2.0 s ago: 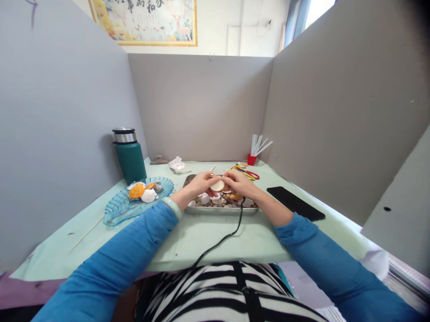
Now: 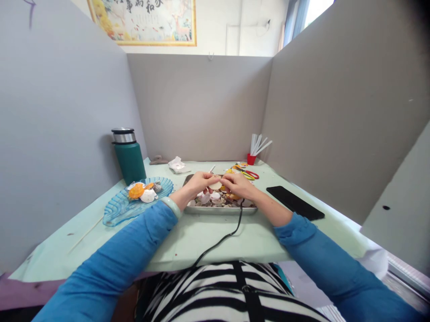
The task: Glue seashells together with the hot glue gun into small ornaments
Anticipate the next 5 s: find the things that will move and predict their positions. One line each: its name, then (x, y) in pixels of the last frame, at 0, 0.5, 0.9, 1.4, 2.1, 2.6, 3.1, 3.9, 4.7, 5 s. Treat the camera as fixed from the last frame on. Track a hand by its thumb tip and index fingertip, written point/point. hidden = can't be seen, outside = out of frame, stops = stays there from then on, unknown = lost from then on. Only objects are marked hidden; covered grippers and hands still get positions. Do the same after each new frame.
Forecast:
yellow hot glue gun: (226, 187) (227, 181) (227, 179) (232, 167) (227, 172) stops
cream scallop shell piece: (216, 184) (213, 181) (211, 180) (209, 177) stops
left hand: (220, 179)/(219, 184) (216, 176)/(215, 181) (215, 176)/(214, 179) (212, 172)/(211, 175) stops
right hand: (221, 181)/(226, 189) (225, 189)/(232, 182) (229, 185)/(231, 177) (226, 177)/(225, 178) (224, 184)/(222, 183) stops

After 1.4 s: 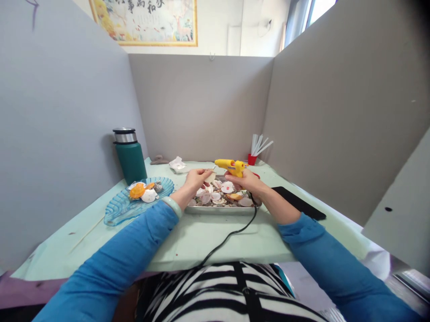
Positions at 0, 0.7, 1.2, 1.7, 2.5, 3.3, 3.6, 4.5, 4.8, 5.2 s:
yellow hot glue gun: (233, 167) (229, 172) (229, 172) (229, 172) (230, 171) (229, 171) (230, 171) (231, 170) (229, 171) (230, 176)

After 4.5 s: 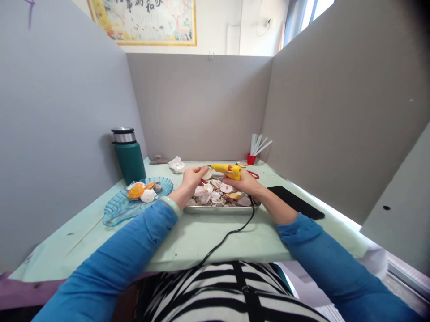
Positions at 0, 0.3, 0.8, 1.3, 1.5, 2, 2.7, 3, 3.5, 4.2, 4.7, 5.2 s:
yellow hot glue gun: (230, 170) (228, 171) (229, 176) (224, 191) stops
cream scallop shell piece: (207, 174) (208, 175) (208, 174) (213, 177) (214, 178) (218, 183) (219, 187) (219, 187) (217, 186) (220, 183) stops
left hand: (209, 168)/(209, 172) (210, 168)/(209, 174) (210, 169)/(209, 174) (216, 171)/(214, 176) (217, 174)/(216, 178) (221, 178)/(220, 184) (223, 182)/(222, 187) (223, 180)/(219, 189) (221, 174)/(217, 188) (220, 172)/(223, 182) (222, 177)/(226, 179) (218, 171)/(224, 179)
right hand: (224, 181)/(225, 182) (224, 183)/(225, 183) (223, 183)/(228, 182) (223, 179)/(225, 180) (224, 179)/(225, 182) (227, 179)/(231, 187) (229, 184)/(235, 190) (229, 186)/(235, 191) (229, 184)/(234, 190) (228, 179)/(236, 185) (227, 178)/(234, 185) (226, 180)/(230, 187)

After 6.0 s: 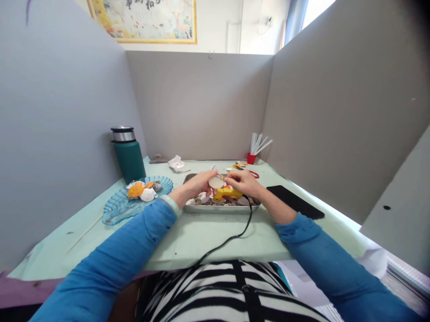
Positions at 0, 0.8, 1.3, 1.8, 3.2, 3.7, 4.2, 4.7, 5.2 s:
left hand: (218, 170)/(223, 180) (222, 174)/(224, 178) (221, 175)/(221, 179) (221, 176)/(221, 181) (225, 178)/(224, 185) stops
right hand: (226, 180)/(231, 186) (225, 179)/(229, 183) (225, 179)/(227, 181) (226, 181)/(227, 185) (225, 178)/(231, 185) (225, 179)/(231, 186) (226, 178)/(225, 178) (226, 178)/(226, 182) (226, 179)/(228, 184)

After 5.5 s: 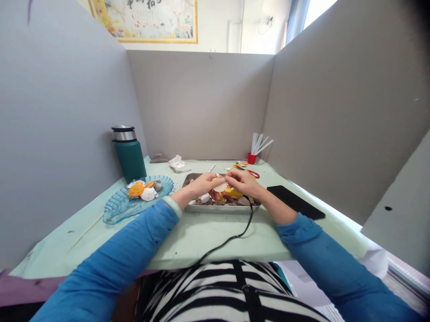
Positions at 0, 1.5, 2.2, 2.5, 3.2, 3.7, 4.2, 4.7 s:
yellow hot glue gun: (228, 193) (228, 168) (238, 163) (236, 166) stops
cream scallop shell piece: (220, 186) (208, 172) (211, 173) stops
left hand: (227, 180)/(226, 186) (210, 166)/(209, 170) (214, 170)/(214, 174) stops
right hand: (227, 179)/(229, 184) (232, 172)/(230, 171) (235, 175)/(234, 175) (232, 178)/(231, 177) (229, 179)/(228, 179) stops

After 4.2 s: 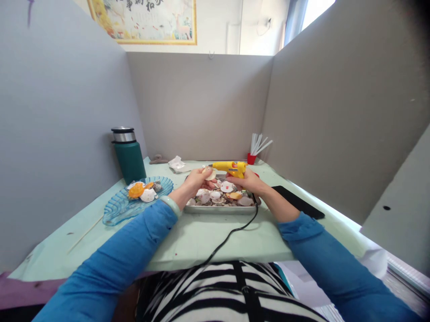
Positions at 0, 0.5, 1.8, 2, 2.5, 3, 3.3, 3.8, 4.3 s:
yellow hot glue gun: (232, 167) (233, 168) (226, 193) stops
cream scallop shell piece: (211, 174) (211, 174) (213, 176) (216, 179) (219, 182) stops
left hand: (213, 170)/(213, 175) (213, 171)/(214, 176) (216, 171)/(216, 177) (220, 174)/(221, 182) (225, 176)/(224, 183) stops
right hand: (229, 179)/(227, 179) (228, 180)/(228, 180) (227, 180)/(229, 185) (228, 176)/(232, 184) (227, 177)/(232, 186) stops

